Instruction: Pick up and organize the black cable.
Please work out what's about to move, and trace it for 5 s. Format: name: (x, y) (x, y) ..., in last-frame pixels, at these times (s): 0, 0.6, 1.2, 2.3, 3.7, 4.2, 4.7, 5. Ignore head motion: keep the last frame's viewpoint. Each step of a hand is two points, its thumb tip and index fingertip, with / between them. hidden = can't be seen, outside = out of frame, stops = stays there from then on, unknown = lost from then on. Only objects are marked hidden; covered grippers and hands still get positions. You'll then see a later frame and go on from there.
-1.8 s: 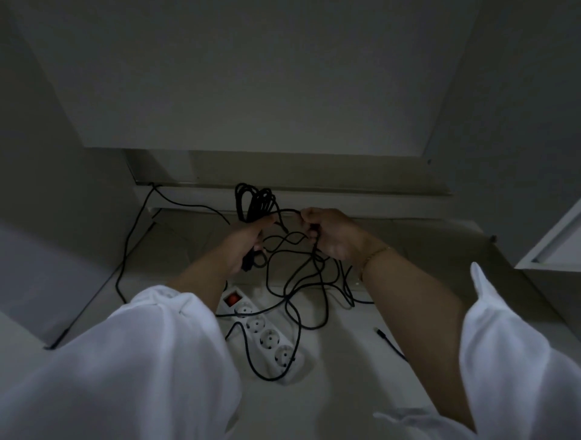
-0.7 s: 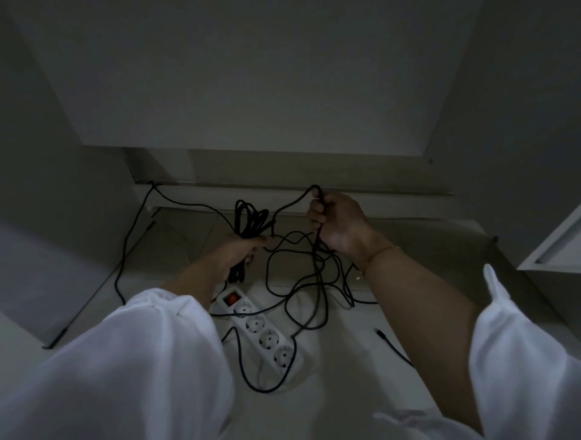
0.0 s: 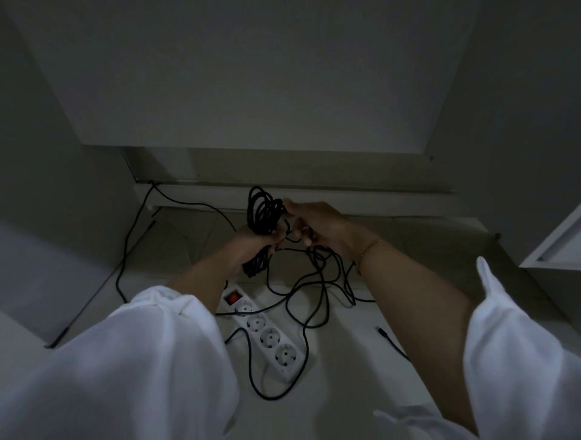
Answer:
coiled black cable: (263, 227) (256, 224) (257, 226) (261, 225) (259, 221) (256, 223) (251, 214) (238, 211)
left hand: (285, 234)/(284, 234) (278, 228)/(278, 224) (278, 223)/(285, 226) (279, 226)/(283, 225) (277, 212)/(278, 217) (276, 198)/(278, 222) (263, 199)/(273, 203) (248, 194)/(255, 201)
right hand: (285, 198)/(281, 219) (305, 225)/(302, 235) (285, 226)/(285, 217) (299, 193)/(292, 197) (303, 202)/(294, 210) (275, 218)/(271, 232) (272, 227)/(273, 249) (260, 242)/(278, 264)

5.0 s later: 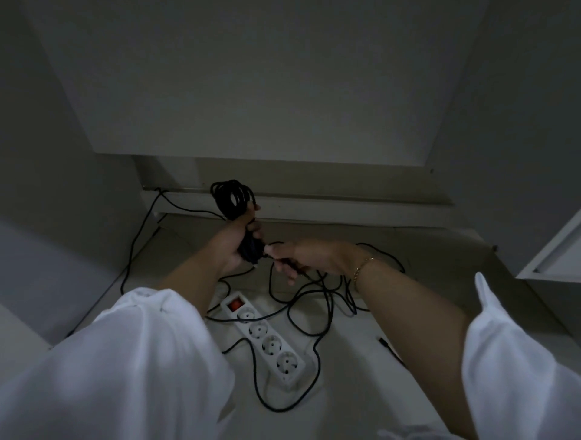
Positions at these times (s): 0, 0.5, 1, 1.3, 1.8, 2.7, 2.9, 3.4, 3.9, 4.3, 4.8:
coiled black cable: (242, 220) (262, 232) (248, 234) (234, 227) (258, 233) (256, 232) (259, 236) (266, 226) (255, 224) (258, 225) (250, 220)
left hand: (253, 203)/(259, 210) (280, 225)/(277, 243) (272, 234)/(259, 244) (255, 213)/(254, 224) (278, 222)/(274, 235) (279, 229)/(276, 239) (282, 234)/(278, 245) (282, 208)/(285, 226) (274, 206)/(282, 220) (273, 207)/(277, 219) (265, 206)/(264, 218)
right hand: (263, 250)/(280, 271) (278, 233)/(276, 243) (276, 219)/(278, 231) (283, 228)/(280, 241) (288, 202)/(289, 219) (300, 210)/(293, 221) (310, 194)/(301, 206) (281, 211)/(287, 237) (280, 228)/(275, 234) (272, 250)/(280, 254) (273, 267)/(277, 267)

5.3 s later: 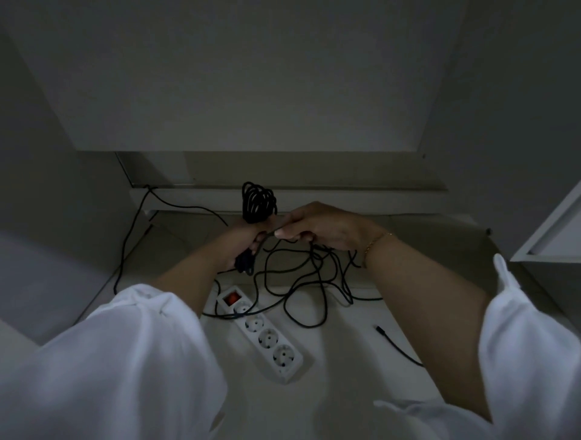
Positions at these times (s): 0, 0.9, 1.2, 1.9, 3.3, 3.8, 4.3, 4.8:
coiled black cable: (254, 224) (262, 222) (247, 224) (240, 222) (245, 210) (229, 219) (234, 227) (250, 219)
left hand: (276, 217)/(268, 230) (283, 216)/(289, 222) (272, 219)/(271, 225) (260, 208)/(256, 220) (258, 197)/(262, 206) (247, 213)/(240, 229) (245, 227)/(239, 233) (273, 210)/(265, 223)
right hand: (276, 238)/(278, 237) (258, 238)/(269, 240) (290, 218)/(291, 225) (289, 201)/(289, 219) (260, 236)/(262, 242) (286, 255)/(300, 256) (278, 215)/(278, 217) (284, 223)/(285, 223)

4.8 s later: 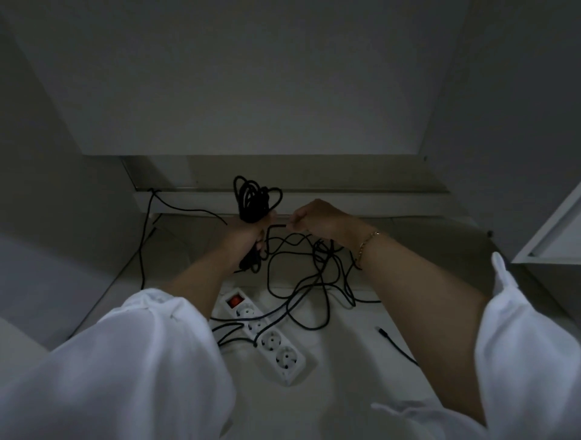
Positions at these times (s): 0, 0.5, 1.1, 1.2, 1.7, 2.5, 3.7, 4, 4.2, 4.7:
coiled black cable: (252, 221) (259, 227) (260, 227) (262, 227) (272, 235) (248, 215) (255, 217) (257, 218) (255, 225) (247, 223)
left hand: (275, 212)/(268, 225) (284, 238)/(283, 225) (283, 237)/(282, 233) (285, 237)/(283, 235) (293, 247)/(291, 244) (270, 203)/(266, 216) (271, 206)/(275, 214) (278, 216)/(271, 224) (270, 225)/(265, 227) (263, 223)/(260, 230)
right hand: (286, 226)/(287, 226) (287, 223)/(285, 226) (287, 217)/(288, 215) (286, 214)/(283, 219) (290, 207)/(294, 213) (295, 225)/(289, 237) (274, 239)/(285, 258) (276, 250)/(298, 252) (277, 240)/(295, 241) (284, 227)/(278, 236)

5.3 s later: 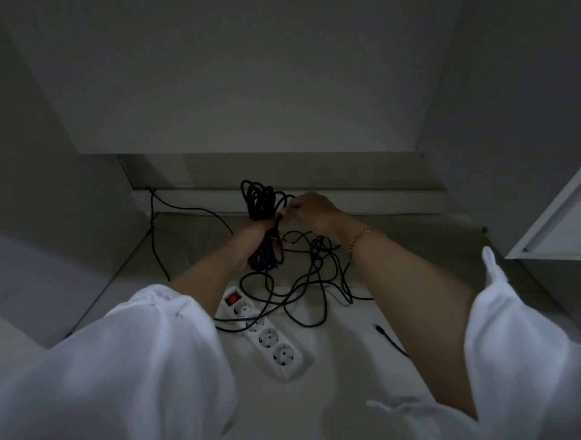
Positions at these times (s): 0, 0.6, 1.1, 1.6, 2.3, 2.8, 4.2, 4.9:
coiled black cable: (263, 222) (263, 218) (238, 217) (260, 221) (257, 216) (259, 214) (209, 221) (213, 220)
left hand: (280, 217)/(284, 224) (276, 200)/(284, 213) (258, 205)/(252, 216) (282, 205)/(278, 220) (286, 210)/(276, 216) (279, 211)/(277, 219) (231, 211)/(227, 218) (234, 203)/(242, 210)
right hand: (279, 213)/(284, 221) (268, 201)/(290, 215) (282, 217)/(282, 226) (286, 186)/(280, 207) (271, 188)/(280, 196) (272, 187)/(276, 190) (251, 214)/(248, 219) (265, 206)/(258, 196)

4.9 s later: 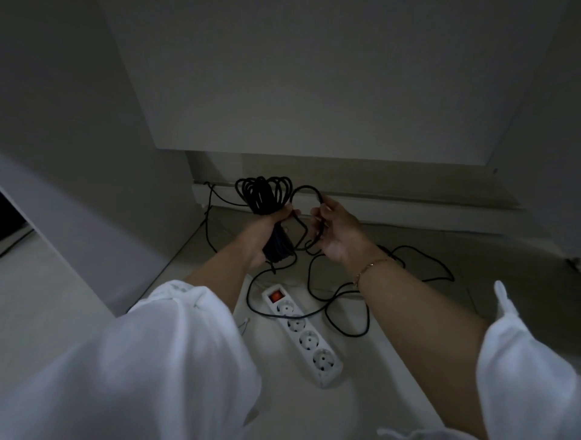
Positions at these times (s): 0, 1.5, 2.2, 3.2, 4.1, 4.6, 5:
coiled black cable: (271, 218) (278, 217) (264, 211) (254, 227) (247, 233) (225, 234) (238, 212)
left hand: (293, 203)/(300, 211) (292, 199)/(300, 208) (283, 200)/(277, 202) (272, 213)/(274, 224) (263, 228)/(267, 234) (253, 232)/(249, 235) (263, 205)/(252, 211)
right hand: (320, 209)/(314, 199) (288, 206)/(293, 205) (285, 210)/(294, 203) (283, 215)/(272, 216) (273, 238)/(273, 216) (257, 222)/(258, 214) (288, 201)/(280, 194)

